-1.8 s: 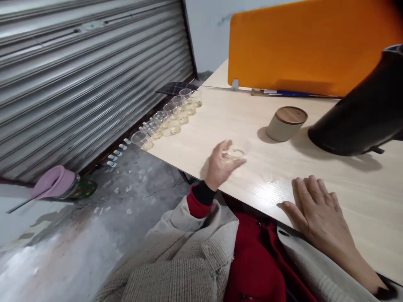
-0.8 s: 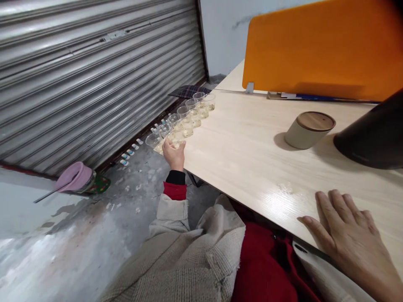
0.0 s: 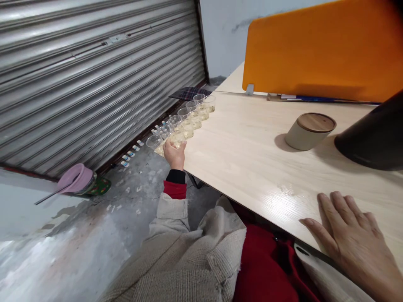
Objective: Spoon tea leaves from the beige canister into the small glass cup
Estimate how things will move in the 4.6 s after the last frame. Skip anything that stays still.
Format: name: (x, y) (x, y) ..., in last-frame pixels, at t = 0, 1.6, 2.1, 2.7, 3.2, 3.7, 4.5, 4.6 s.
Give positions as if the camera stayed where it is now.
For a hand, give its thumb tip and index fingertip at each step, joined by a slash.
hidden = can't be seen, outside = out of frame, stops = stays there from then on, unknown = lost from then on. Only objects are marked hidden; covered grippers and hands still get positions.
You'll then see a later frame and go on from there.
small clear cup: outside outside outside outside outside outside (304, 166) (301, 165)
left hand: (184, 143)/(172, 138) (186, 158)/(180, 151) (186, 153)/(181, 147) (209, 159)/(207, 151) (292, 195)/(298, 189) (292, 198)/(300, 191) (257, 173)/(258, 168) (258, 173)/(258, 169)

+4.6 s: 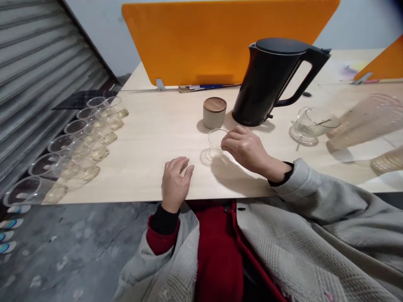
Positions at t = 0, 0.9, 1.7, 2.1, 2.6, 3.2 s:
beige canister: (214, 115) (214, 115) (219, 112) (253, 141) (218, 178) (217, 177)
round wooden lid: (215, 104) (215, 104) (222, 102) (269, 130) (221, 174) (220, 174)
left hand: (191, 165)/(191, 161) (195, 166)/(193, 159) (198, 166)/(197, 159) (203, 176)/(197, 163) (230, 197)/(209, 161) (227, 191)/(209, 160)
right hand: (223, 144)/(224, 150) (223, 124)/(225, 103) (215, 112)/(222, 89) (255, 152)/(263, 107) (216, 198)/(219, 154) (210, 191)/(215, 155)

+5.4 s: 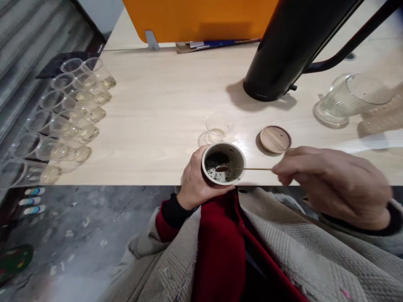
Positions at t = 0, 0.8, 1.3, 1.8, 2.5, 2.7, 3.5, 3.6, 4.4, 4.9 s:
long gold spoon: hidden (238, 158) (235, 155) (236, 153) (262, 117) (269, 98) (235, 126) (240, 123) (352, 86) (359, 101)
left hand: (236, 189)/(211, 146) (236, 189)/(213, 145) (237, 189)/(214, 146) (237, 192)/(213, 146) (237, 191)/(212, 145) (237, 191)/(212, 146) (236, 190)/(212, 147) (236, 190)/(212, 147) (231, 184)/(209, 146) (229, 180)/(208, 145)

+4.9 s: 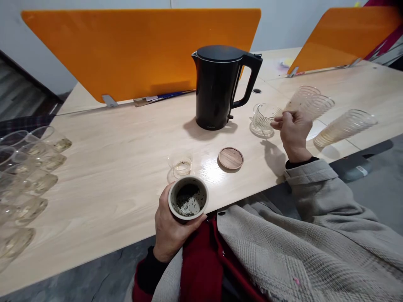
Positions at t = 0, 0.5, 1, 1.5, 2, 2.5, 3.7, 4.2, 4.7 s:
beige canister: (188, 200) (188, 199) (192, 198) (189, 202) (188, 204) (144, 188) (172, 131) (171, 132) (173, 129)
round wooden lid: (230, 159) (230, 159) (223, 168) (186, 204) (186, 204) (133, 184) (169, 120) stops
left hand: (203, 210)/(174, 183) (202, 209)/(174, 182) (207, 213)/(177, 184) (208, 218)/(176, 184) (205, 218)/(176, 185) (163, 199)/(118, 174) (171, 140)/(166, 112) (169, 143)/(167, 120) (168, 137)/(169, 117)
right hand: (281, 113)/(281, 113) (235, 158)/(236, 138) (218, 185)/(211, 152) (184, 239)/(170, 191) (181, 234)/(169, 190) (216, 172)/(202, 154) (213, 168)/(205, 161) unknown

